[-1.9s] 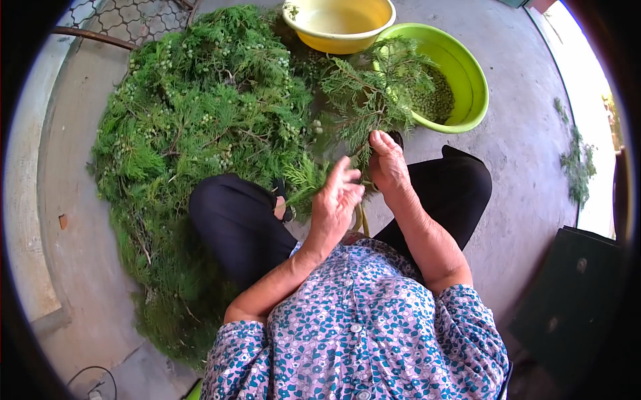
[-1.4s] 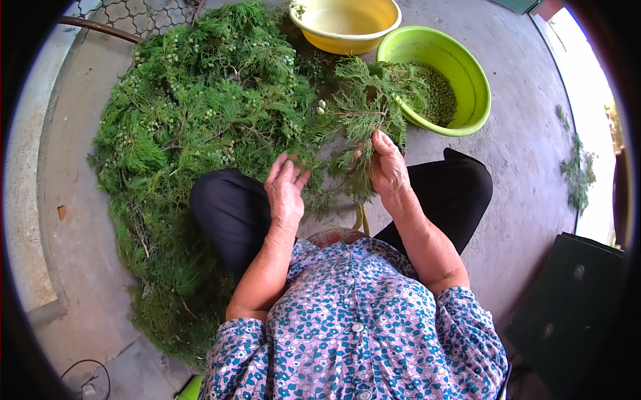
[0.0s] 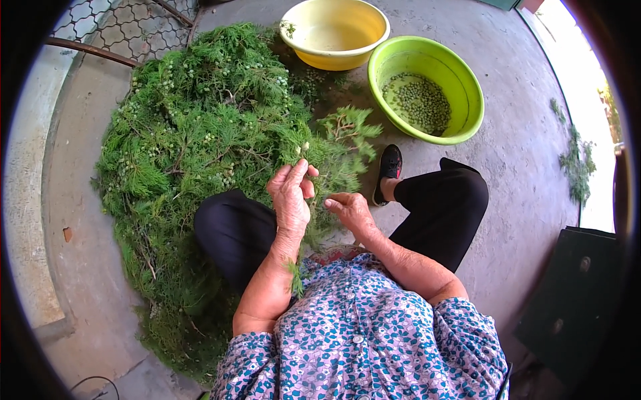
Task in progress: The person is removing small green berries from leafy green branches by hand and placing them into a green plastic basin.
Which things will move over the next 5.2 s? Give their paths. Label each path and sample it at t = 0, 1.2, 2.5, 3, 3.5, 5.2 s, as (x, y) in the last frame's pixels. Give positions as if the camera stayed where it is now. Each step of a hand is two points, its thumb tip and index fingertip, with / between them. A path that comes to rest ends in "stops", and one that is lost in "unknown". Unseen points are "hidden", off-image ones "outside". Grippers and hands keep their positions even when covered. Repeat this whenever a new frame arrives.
leafy green cypress branch: (322, 165) (334, 180) (352, 167) (364, 135) (323, 192) (405, 119)
left hand: (303, 162)/(304, 172) (315, 166)/(301, 182) (261, 152)/(268, 145) (310, 168)/(309, 160) (296, 157)/(299, 162) (226, 137)/(228, 135)
right hand: (329, 202)/(331, 202) (375, 143)/(368, 147) (349, 169)/(338, 173) (364, 167)/(352, 166) (320, 208)/(316, 195) (464, 143)/(462, 136)

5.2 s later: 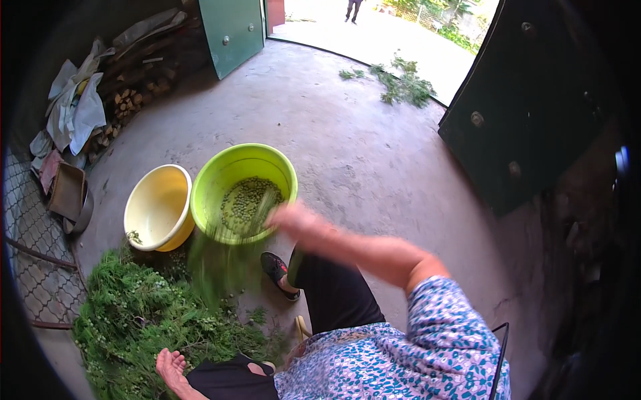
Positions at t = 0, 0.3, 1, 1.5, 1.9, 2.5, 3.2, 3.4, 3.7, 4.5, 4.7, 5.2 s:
leafy green cypress branch: (228, 255) (394, 44) (401, 90) stops
left hand: (163, 350)/(164, 347) (159, 351)/(159, 348) (158, 357)/(159, 355) (161, 350)/(162, 348) (161, 351)/(162, 348) (162, 351)/(163, 348) (189, 375)/(189, 378) (195, 372)/(195, 375) (193, 369)/(194, 372) (186, 356)/(188, 359) (191, 349)/(189, 349) (234, 385)/(230, 383)
right hand: (275, 225)/(268, 222) (415, 92)/(407, 99) (253, 246)/(251, 244) (236, 262)/(237, 258) (239, 257)/(242, 254) (240, 257)/(242, 255) (237, 258)/(238, 254) (239, 258)/(241, 254) (239, 257)/(241, 254) (235, 258)/(235, 257) (241, 254)/(241, 253) (237, 251)/(235, 248)

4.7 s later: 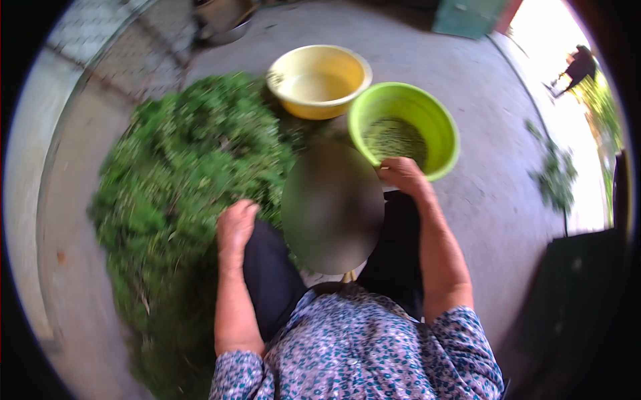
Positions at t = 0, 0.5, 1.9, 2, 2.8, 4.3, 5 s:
forked cypress branch with berries: hidden (205, 234) (199, 200) (198, 193) (149, 142) (303, 191) (301, 216)
left hand: (255, 206)/(252, 204) (252, 264)/(249, 259) (181, 209)/(182, 218) (179, 205)/(181, 215) (132, 187)/(135, 185) (267, 232)/(289, 228) (286, 219)/(289, 217)
right hand: (380, 173)/(378, 172) (384, 169)/(382, 165) (376, 176)/(374, 169) (370, 176)/(368, 169) (333, 197)/(331, 189) (305, 223)/(310, 223) (311, 233)/(323, 220)

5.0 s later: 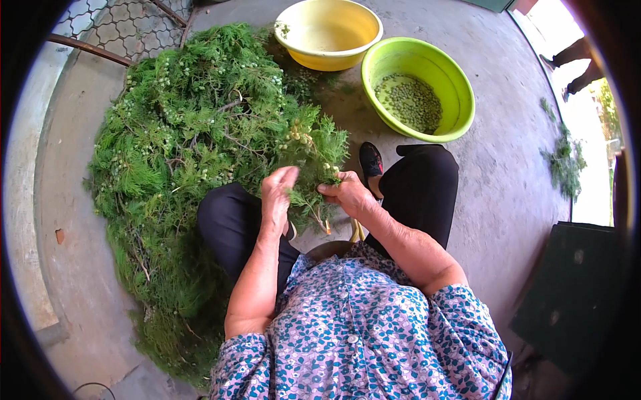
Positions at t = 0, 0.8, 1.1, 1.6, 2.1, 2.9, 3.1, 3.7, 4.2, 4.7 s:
forked cypress branch with berries: (311, 165) (301, 197) (304, 198) (307, 203) (299, 199) (309, 195) (309, 198) (318, 203) (316, 208) (306, 207)
left hand: (294, 170)/(296, 168) (298, 175)/(302, 180) (305, 179)/(311, 181) (313, 185)/(314, 186) (299, 165)/(297, 177) (306, 170)/(309, 172) (305, 169)/(308, 173) (330, 188)/(329, 196) (326, 188)/(323, 197) (322, 192)/(325, 189)
right hand: (320, 185)/(332, 172) (335, 192)/(332, 187) (331, 187)/(330, 174) (324, 190)/(326, 179) (345, 174)/(341, 174) (322, 242)/(327, 232) (357, 211)/(361, 207) (355, 148)/(344, 158) (347, 160)/(345, 162) (342, 174)/(332, 177)

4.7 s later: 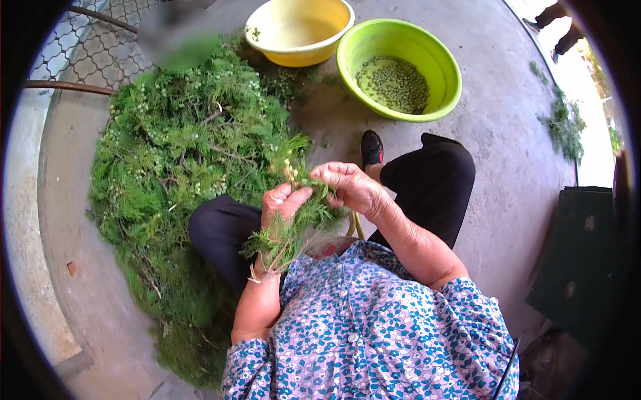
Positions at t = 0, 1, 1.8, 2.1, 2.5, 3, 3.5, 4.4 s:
forked cypress branch with berries: (293, 210) (302, 205) (304, 210) (304, 206) (296, 208) (298, 218) (299, 234) (291, 248)
left hand: (308, 193)/(310, 190) (314, 186)/(309, 197) (299, 182)/(307, 179) (311, 183)/(305, 195) (312, 187)/(307, 192) (311, 185)/(316, 196) (317, 183)/(320, 188) (314, 192)/(313, 187)
right hand: (325, 172)/(315, 177) (327, 168)/(326, 165) (403, 108)/(399, 107) (390, 95)/(382, 91) (324, 189)/(319, 166) (328, 173)/(329, 159) (334, 171)/(333, 167) (328, 170)/(331, 174)

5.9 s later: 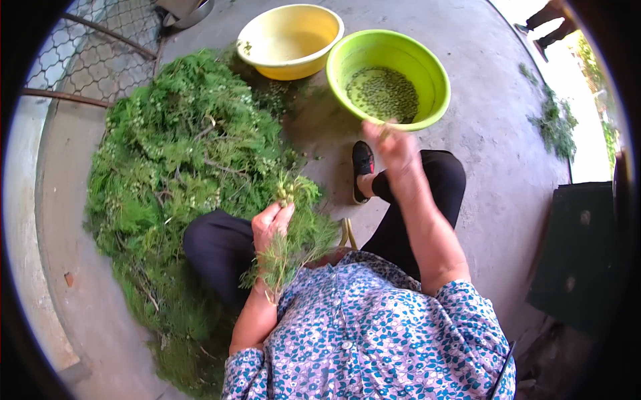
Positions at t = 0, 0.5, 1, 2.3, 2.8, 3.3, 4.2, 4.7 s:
forked cypress branch with berries: (292, 232) (283, 253) (287, 256) (301, 240) (298, 238) (302, 234) (265, 209) (282, 214)
left hand: (293, 202)/(296, 209) (305, 203)/(297, 214) (308, 208)/(308, 206) (308, 210)/(301, 215) (314, 211)/(315, 210) (314, 210)/(318, 207) (213, 177)/(239, 188) (274, 183)/(275, 179)
right hand: (390, 127)/(380, 126) (313, 189)/(310, 178) (332, 166)/(329, 168) (308, 210)/(304, 196) (334, 171)/(329, 171) (333, 169)/(331, 174) (300, 165)/(295, 158) (300, 162)/(295, 154)

